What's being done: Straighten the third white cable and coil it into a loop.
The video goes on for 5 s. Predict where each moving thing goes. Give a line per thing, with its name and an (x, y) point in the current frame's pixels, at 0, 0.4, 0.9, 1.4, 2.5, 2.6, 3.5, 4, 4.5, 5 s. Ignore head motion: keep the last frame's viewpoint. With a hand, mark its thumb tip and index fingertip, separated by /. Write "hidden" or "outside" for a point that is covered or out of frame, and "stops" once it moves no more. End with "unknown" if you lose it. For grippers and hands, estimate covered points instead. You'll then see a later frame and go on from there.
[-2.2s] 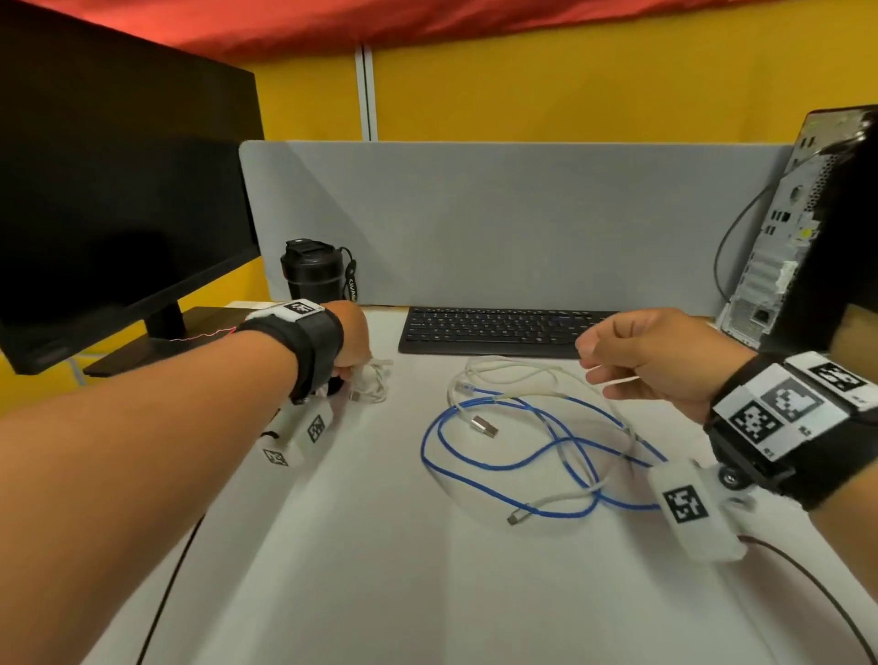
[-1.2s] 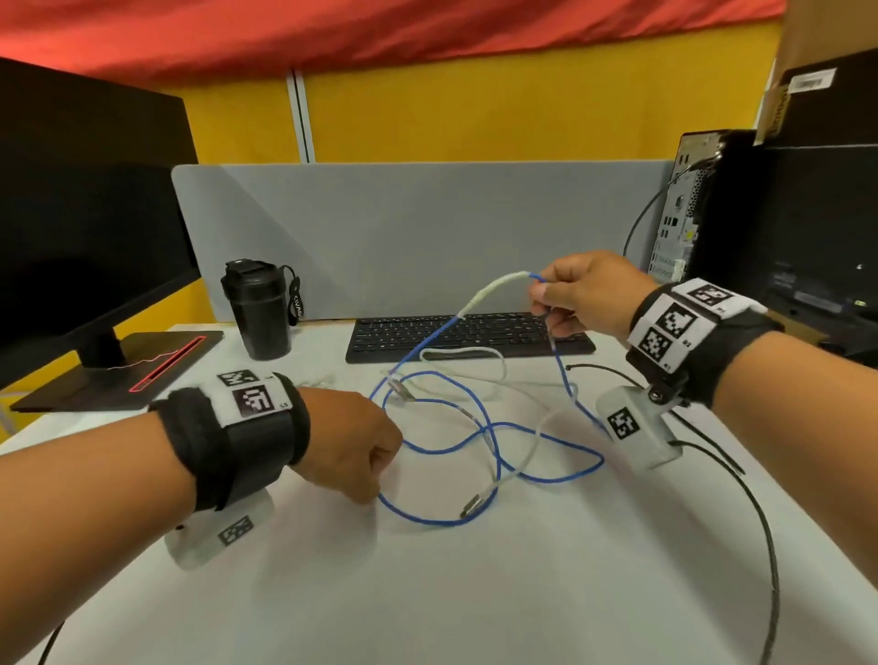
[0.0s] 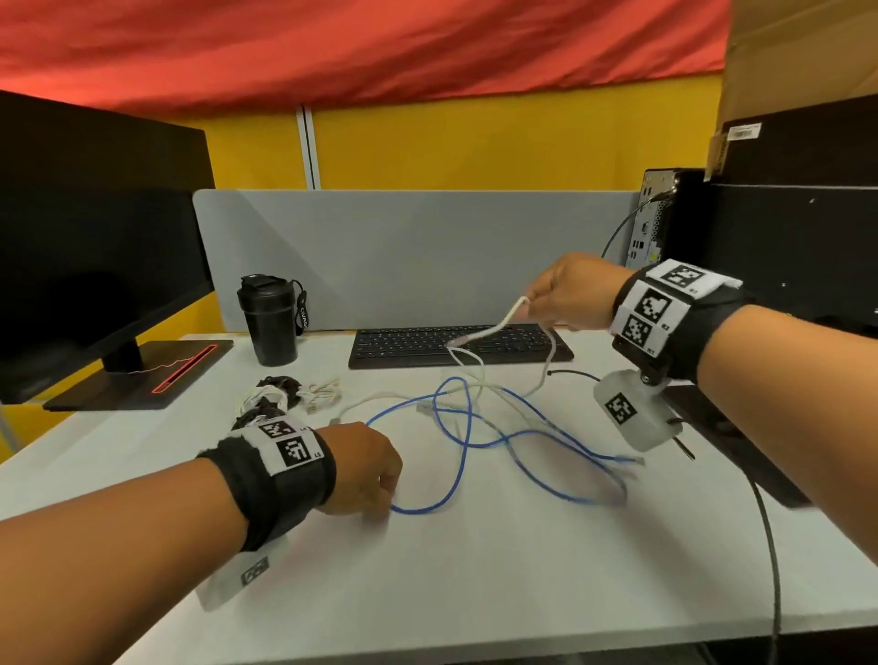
white USB cable: (487, 350) (473, 339) (451, 322) (436, 314) (425, 341) (406, 340) (552, 220) (435, 309) (356, 359) (361, 351)
blue ethernet cable: (494, 446) (488, 445) (447, 436) stops
left hand: (391, 504)/(387, 500) (389, 499)/(397, 483) (380, 288)/(416, 324) (392, 326)/(402, 336) (357, 191)/(405, 231) (361, 204)/(387, 212) (395, 240)/(356, 157) (370, 274)/(387, 303) (352, 283)/(379, 294) (360, 336)/(390, 346)

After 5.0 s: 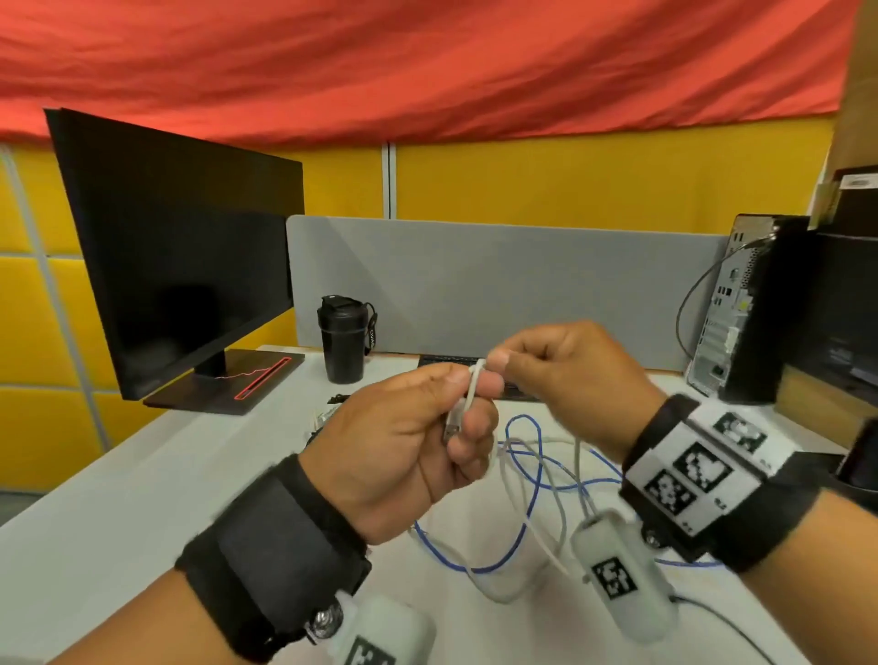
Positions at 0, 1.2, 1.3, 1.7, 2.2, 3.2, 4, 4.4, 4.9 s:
white USB cable: (473, 391) (454, 382) (463, 377) (456, 384) (462, 422) (448, 385) (449, 382) (443, 379) (455, 376)
left hand: (469, 374)/(502, 388) (450, 339)/(458, 375) (453, 365)/(465, 404) (444, 345)/(468, 366) (474, 405)/(483, 431) (443, 364)/(451, 394) (437, 353)/(458, 371) (437, 353)/(459, 360) (439, 358)/(456, 376)
right hand: (485, 354)/(489, 374) (458, 396)/(501, 427) (470, 367)/(498, 392) (480, 377)/(477, 402) (487, 387)/(494, 405) (495, 380)/(497, 399) (466, 404)/(451, 396) (443, 376)/(439, 361) (458, 361)/(467, 344)

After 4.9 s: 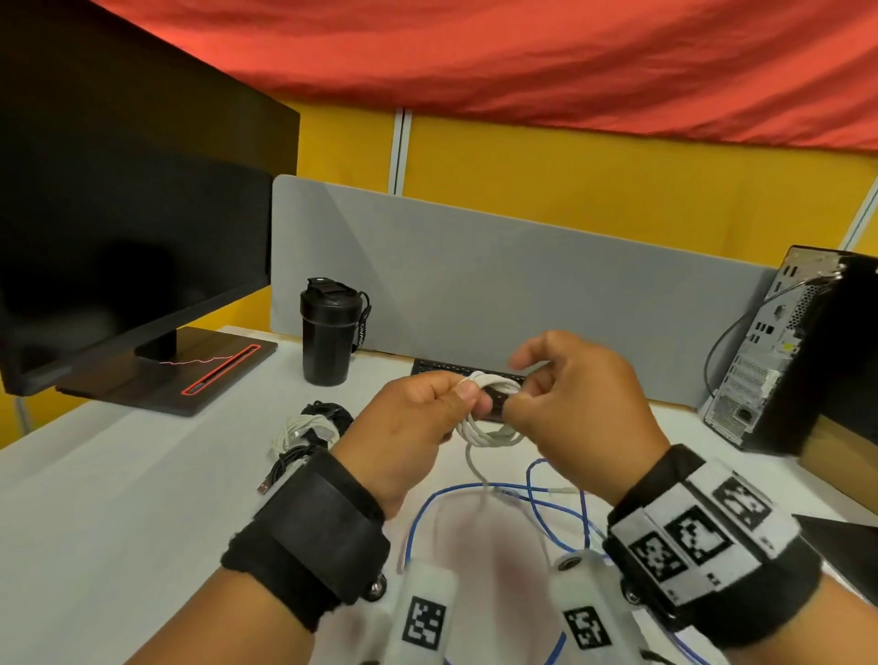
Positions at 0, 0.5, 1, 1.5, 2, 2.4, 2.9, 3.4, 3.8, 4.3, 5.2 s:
white USB cable: (490, 410) (456, 387) (473, 397) (450, 403) (437, 362) (409, 391) (459, 408) (462, 444) (492, 464) (498, 461) (455, 406)
left hand: (468, 381)/(490, 410) (430, 362)/(450, 377) (446, 367)/(467, 389) (448, 358)/(470, 383) (405, 348)/(427, 359) (399, 358)/(420, 360) (444, 368)/(463, 394) (466, 370)/(460, 350) (505, 419)/(506, 406) (515, 441)/(519, 420) (455, 377)/(468, 384)
right hand: (499, 391)/(513, 370) (564, 336)/(556, 349) (491, 382)/(473, 365) (466, 404)/(444, 387) (510, 368)/(515, 357) (440, 485)/(417, 495) (462, 397)/(479, 408) (452, 439)/(455, 408) (492, 429)/(504, 411) (508, 376)/(505, 375) (475, 408)/(470, 409)

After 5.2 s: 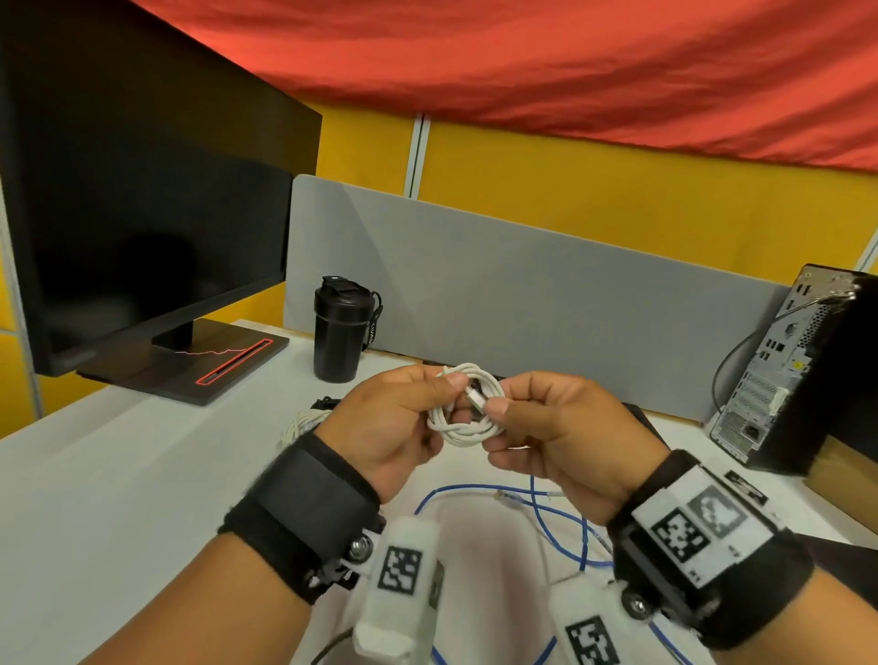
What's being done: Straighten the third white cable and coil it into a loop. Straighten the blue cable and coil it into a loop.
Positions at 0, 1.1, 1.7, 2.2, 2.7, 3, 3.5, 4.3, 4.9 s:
white USB cable: (466, 404) (449, 419) (426, 415) (360, 476) (368, 481) stops
blue ethernet cable: (535, 528) (535, 528) (535, 528) (535, 528) (645, 631) (746, 511) outside hidden hidden
left hand: (465, 378)/(478, 385) (458, 396)/(452, 389) (413, 380)/(417, 386) (374, 426)/(371, 420) (404, 533)/(414, 500) (418, 368)/(427, 362) (822, 435)/(664, 347) (720, 391)/(703, 441) (664, 324)/(653, 374)
right hand: (484, 409)/(478, 410) (463, 398)/(462, 393) (507, 385)/(509, 375) (639, 532)/(630, 483) (628, 550)/(643, 553) (667, 416)/(684, 454) (759, 354)/(785, 391) (828, 550)/outside outside/(786, 539)

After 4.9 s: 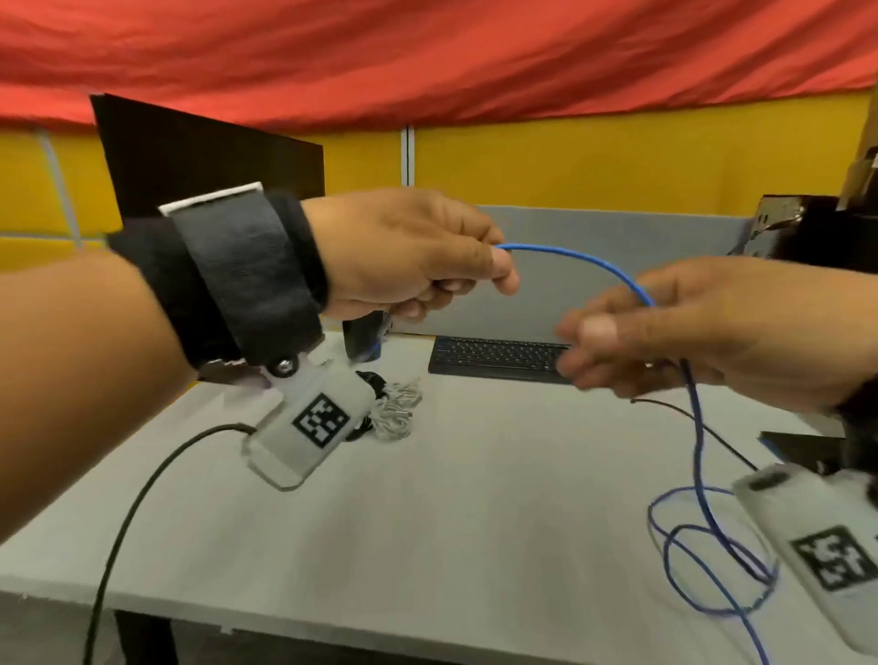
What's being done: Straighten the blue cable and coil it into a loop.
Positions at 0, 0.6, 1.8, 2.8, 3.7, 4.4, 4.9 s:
blue ethernet cable: (672, 370) (613, 375) (470, 375) (454, 376) (476, 346) (529, 377) (461, 359)
left hand: (500, 264)/(503, 293) (494, 309)/(481, 330) (464, 331)/(478, 348) (430, 313)/(444, 315) (440, 304)/(448, 314) (477, 359)/(479, 394) (443, 305)/(461, 321)
right hand: (589, 369)/(564, 364) (516, 304)/(540, 244) (481, 377)/(491, 392) (441, 396)/(450, 414) (475, 349)/(473, 361) (506, 340)/(521, 344) (457, 401)/(446, 400)

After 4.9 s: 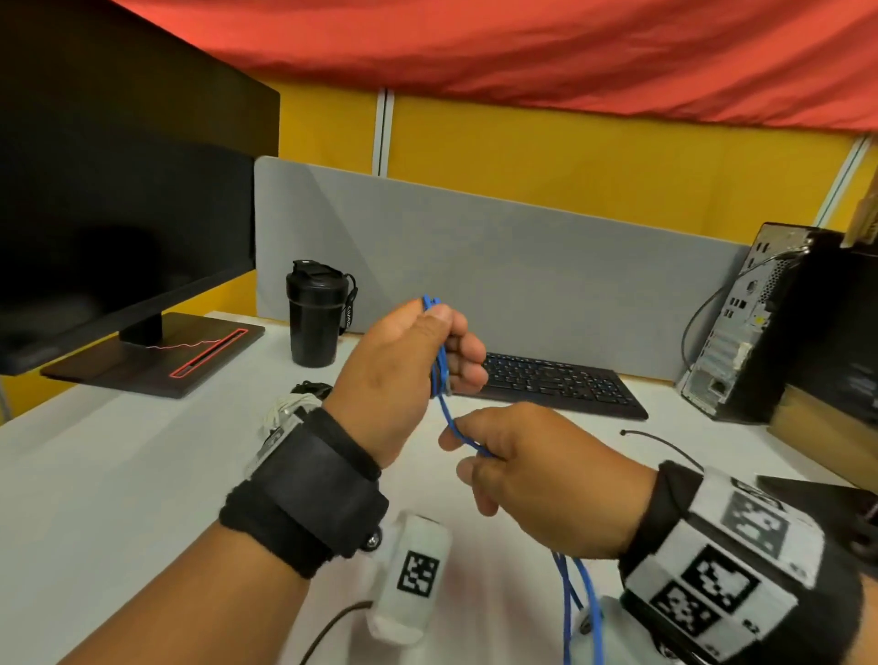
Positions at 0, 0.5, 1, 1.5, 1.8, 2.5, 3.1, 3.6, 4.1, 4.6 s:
blue ethernet cable: (442, 377) (497, 380) (414, 344) (489, 401) (501, 376) (424, 367) (454, 414) (464, 412) (451, 387) (442, 368)
left hand: (446, 315)/(470, 340) (494, 390)/(489, 440) (406, 285)/(434, 295) (457, 371)/(443, 404) (490, 405)/(471, 438) (433, 308)/(457, 331) (469, 364)/(459, 398) (459, 358)/(462, 393) (421, 364)/(445, 372) (405, 355)/(430, 360)
right hand: (456, 450)/(438, 444) (531, 333)/(553, 339) (444, 437)/(437, 441) (537, 390)/(518, 402) (536, 327)/(518, 335) (437, 473)/(424, 484) (484, 357)/(453, 362) (482, 363)/(471, 380) (486, 402)/(471, 379) (546, 380)/(536, 394)

